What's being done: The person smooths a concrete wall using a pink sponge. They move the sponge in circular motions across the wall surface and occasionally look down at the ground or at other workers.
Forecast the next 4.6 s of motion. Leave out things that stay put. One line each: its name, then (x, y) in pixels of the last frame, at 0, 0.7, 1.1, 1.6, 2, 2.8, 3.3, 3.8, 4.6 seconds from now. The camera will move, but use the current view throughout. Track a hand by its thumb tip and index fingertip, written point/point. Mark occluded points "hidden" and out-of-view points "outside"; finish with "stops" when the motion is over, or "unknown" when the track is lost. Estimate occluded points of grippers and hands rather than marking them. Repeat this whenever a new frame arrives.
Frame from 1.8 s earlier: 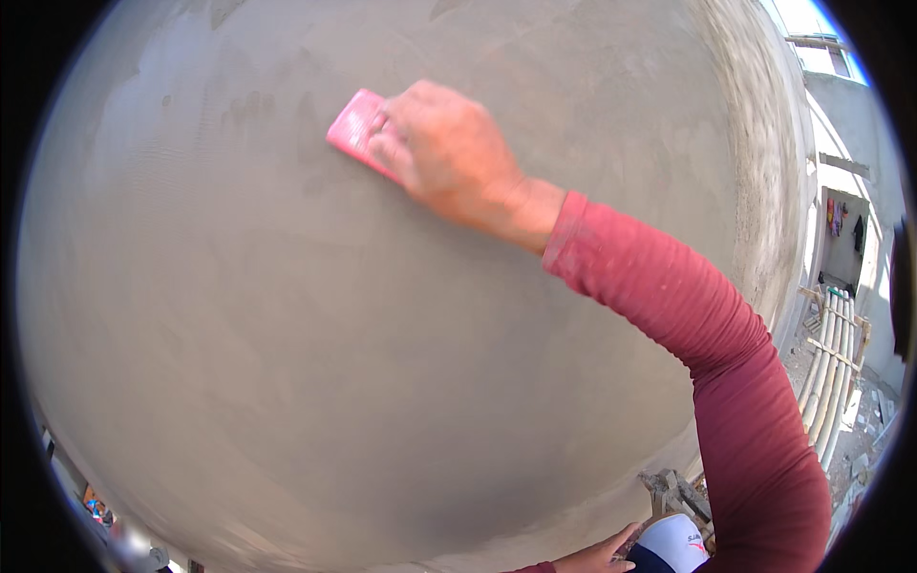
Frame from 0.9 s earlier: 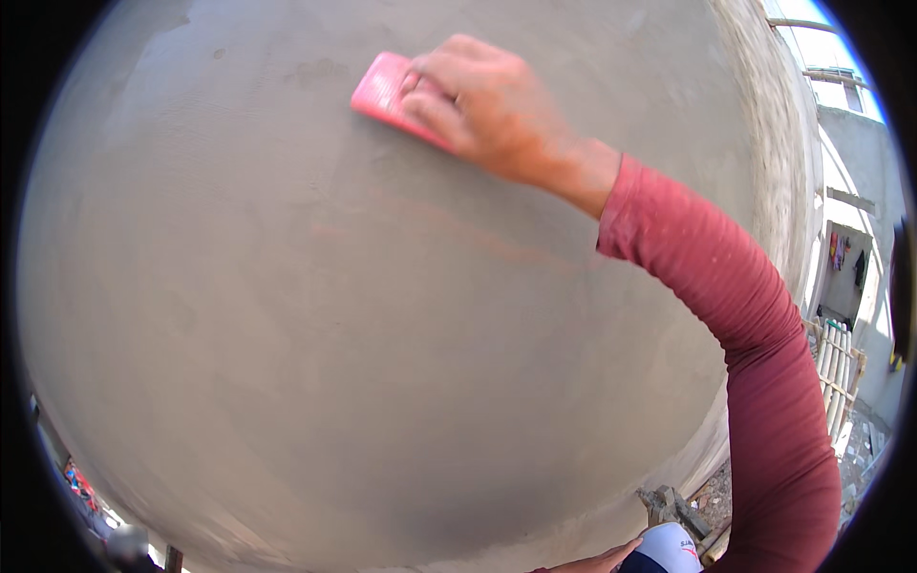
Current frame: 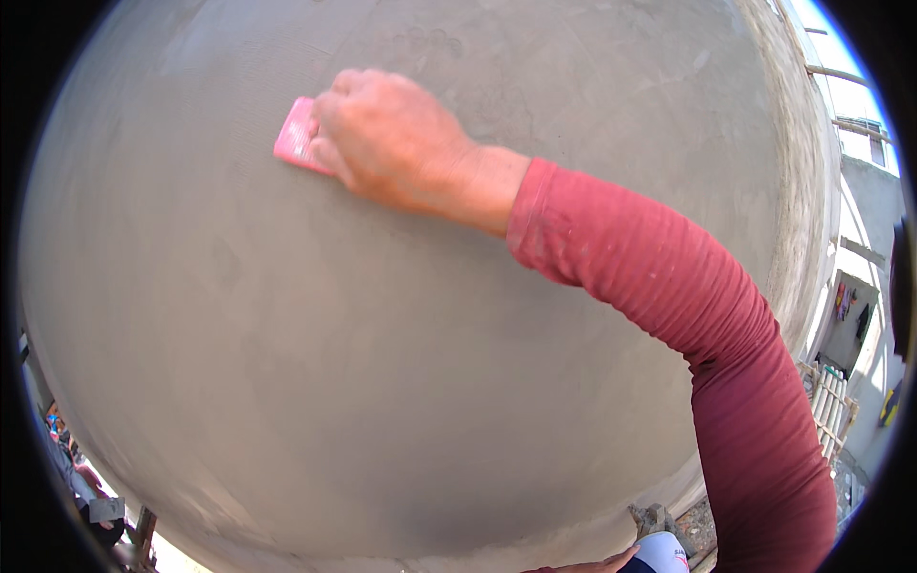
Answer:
pink sponge float: (309, 139) (240, 246) outside (408, 3) (341, 442) (644, 335) (460, 477) (428, 489) (578, 444)
left hand: outside/(643, 542) outside/(643, 542) outside/(647, 548) outside/(645, 539) outside/(641, 540) outside/(628, 556) outside/(642, 566) outside/(651, 566) outside/(640, 554)
right hand: (335, 139)/(348, 135) (261, 249)/(265, 239) outside outside (356, 426)/(352, 421) (650, 341)/(661, 325) (474, 492)/(464, 476) (439, 507)/(429, 493) (583, 455)/(586, 436)

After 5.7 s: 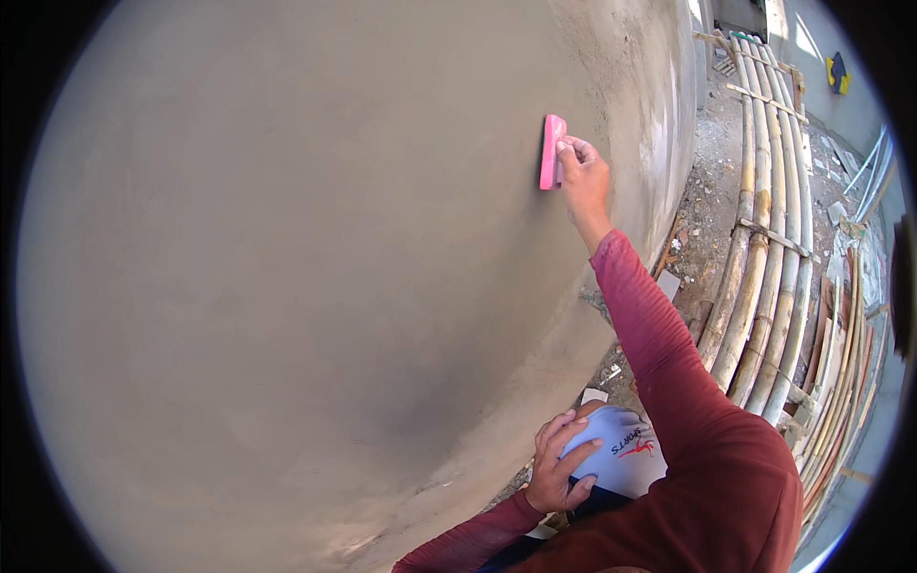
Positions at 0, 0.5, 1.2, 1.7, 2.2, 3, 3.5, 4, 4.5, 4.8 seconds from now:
pink sponge float: (553, 152) (569, 92) (528, 25) outside outside outside outside hidden (315, 17) (235, 386)
left hand: (597, 474)/(600, 438) (525, 479)/(514, 441) (514, 487)/(514, 450) (509, 473)/(511, 450) (521, 463)/(528, 439) (539, 486)/(556, 461) (501, 503)/(506, 468) (472, 483)/(481, 454) (514, 490)/(530, 465) (526, 485)/(540, 459)
right hand: (559, 145)/(559, 142) (577, 81)/(574, 80) (536, 9)/(534, 13) outside outside outside outside unknown

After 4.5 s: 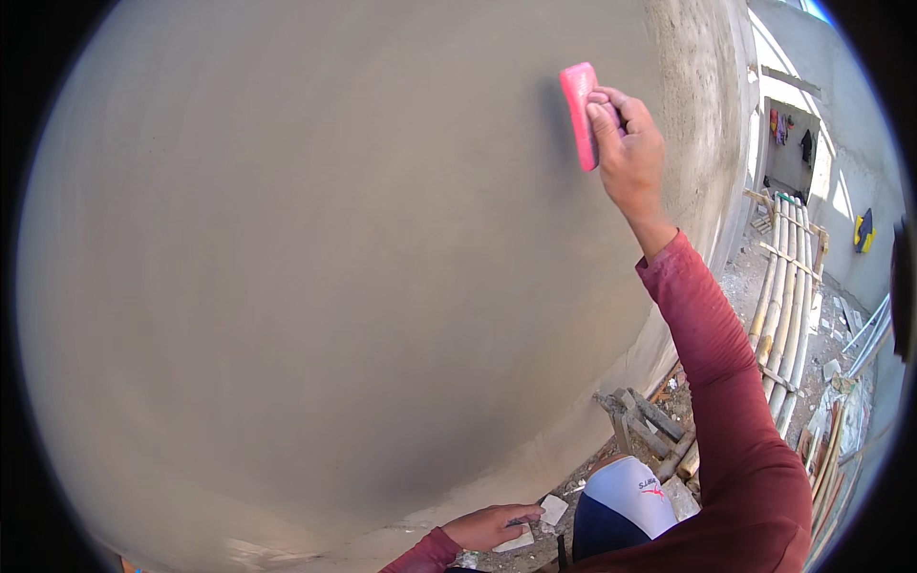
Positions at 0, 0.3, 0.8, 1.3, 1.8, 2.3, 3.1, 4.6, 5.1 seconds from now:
pink sponge float: (583, 115) (358, 336) (382, 211) (354, 145) (375, 4) outside (508, 143) outside outside
left hand: (524, 530)/(542, 512) (531, 530)/(548, 511) (516, 550)/(531, 530) (521, 558)/(537, 535) (558, 525)/(569, 494) (573, 522)/(584, 490) unknown
right hand: (596, 107)/(597, 95) (380, 349)/(368, 332) (390, 216)/(380, 188) (369, 113)/(352, 89) outside outside (518, 135)/(510, 111) outside outside

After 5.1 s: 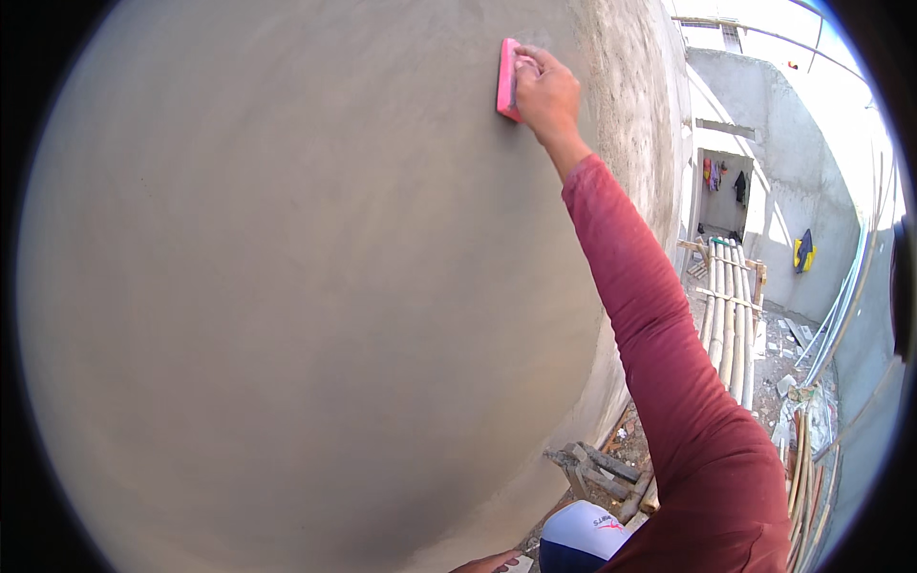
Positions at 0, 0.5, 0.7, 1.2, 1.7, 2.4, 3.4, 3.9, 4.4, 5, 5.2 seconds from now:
pink sponge float: (510, 79) (446, 123) (533, 27) (461, 67) (424, 112) (394, 147) (392, 259) (467, 193) (270, 270) (311, 214) (229, 352)
left hand: outside/(524, 549) outside/(521, 565) outside/(532, 566) outside/(526, 570) outside outside outside outside outside outside outside
right hand: (522, 63)/(520, 50) (464, 86)/(457, 68) (535, 11)/(533, 4) (474, 47)/(467, 38) (439, 93)/(424, 82) (409, 130)/(390, 121) (412, 259)/(387, 272) (472, 194)/(450, 179) (309, 266)/(275, 265) (323, 207)/(293, 196) (254, 340)/(219, 350)

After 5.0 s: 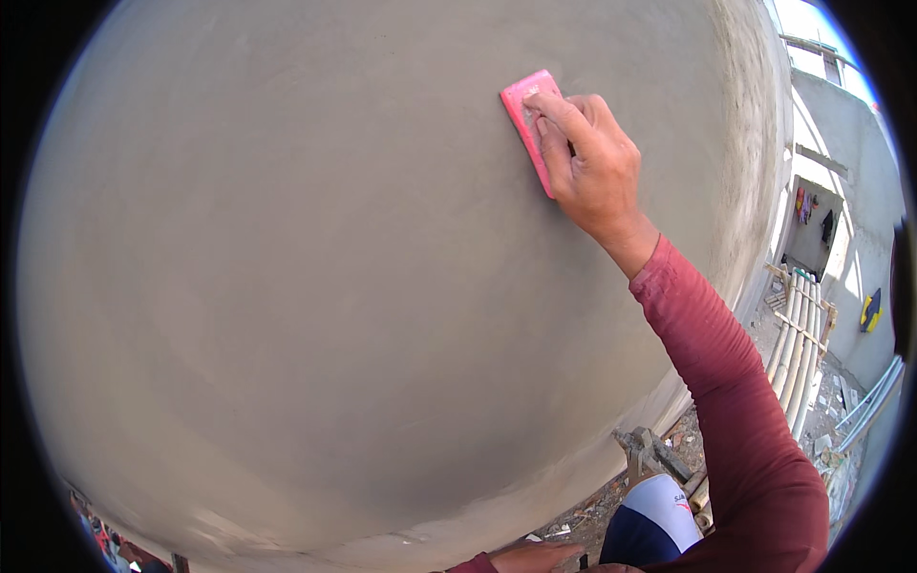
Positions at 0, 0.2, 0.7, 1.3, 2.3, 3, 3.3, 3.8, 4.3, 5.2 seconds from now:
pink sponge float: (537, 127) (419, 232) (486, 73) (421, 234) (534, 66) (622, 114) (630, 132) (558, 491) (534, 474) (591, 366)
left hand: (568, 566)/(580, 553) (564, 565)/(575, 552) (567, 564)/(579, 549) (545, 571)/(557, 556) (547, 571)/(557, 554) outside/(563, 564) outside/(569, 566) (521, 507)/(502, 443) (575, 514)/(552, 470) outside
right hand: (544, 126)/(531, 106) (448, 226)/(416, 225) (478, 64)/(456, 55) (456, 241)/(424, 239) (536, 41)/(519, 24) (625, 113)/(616, 93) (641, 121)/(634, 101) (565, 496)/(560, 486) (546, 477)/(549, 463) (609, 367)/(608, 348)

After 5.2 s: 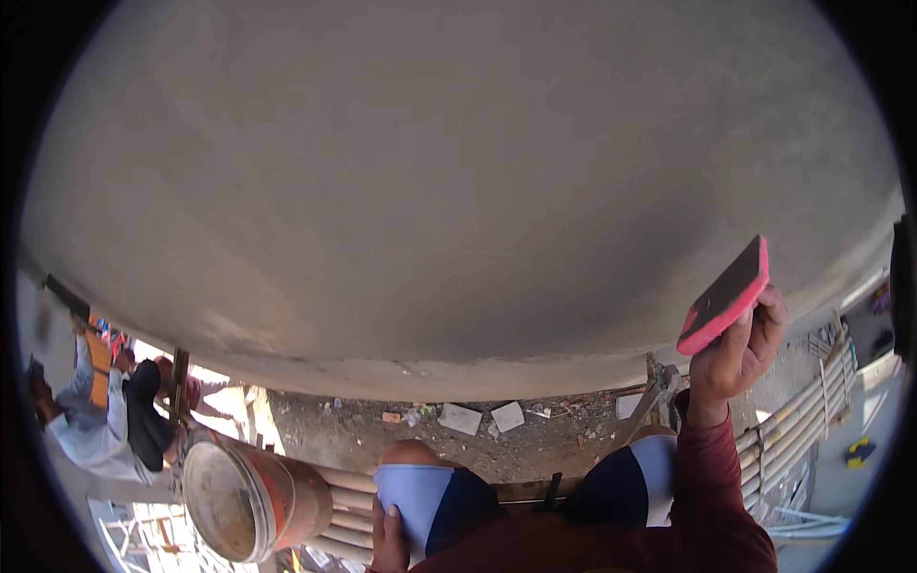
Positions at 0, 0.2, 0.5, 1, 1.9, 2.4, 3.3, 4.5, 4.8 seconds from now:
pink sponge float: (725, 297) (799, 226) (766, 129) (829, 211) (845, 170) (828, 141) (714, 46) hidden hidden
left hand: (391, 505)/(393, 490) (460, 480)/(455, 436) (594, 509)/(624, 482) (593, 525)/(628, 507) (588, 518)/(637, 510) (594, 517)/(631, 503) (590, 513)/(630, 500) (584, 508)/(640, 511) (589, 507)/(635, 503)
right hand: (743, 311)/(752, 289) (807, 231)/(821, 222) (762, 145)/(778, 131) (829, 211)/(836, 203) (858, 176)/(860, 162) (837, 137)/(846, 127) (745, 51)/(739, 16) unknown

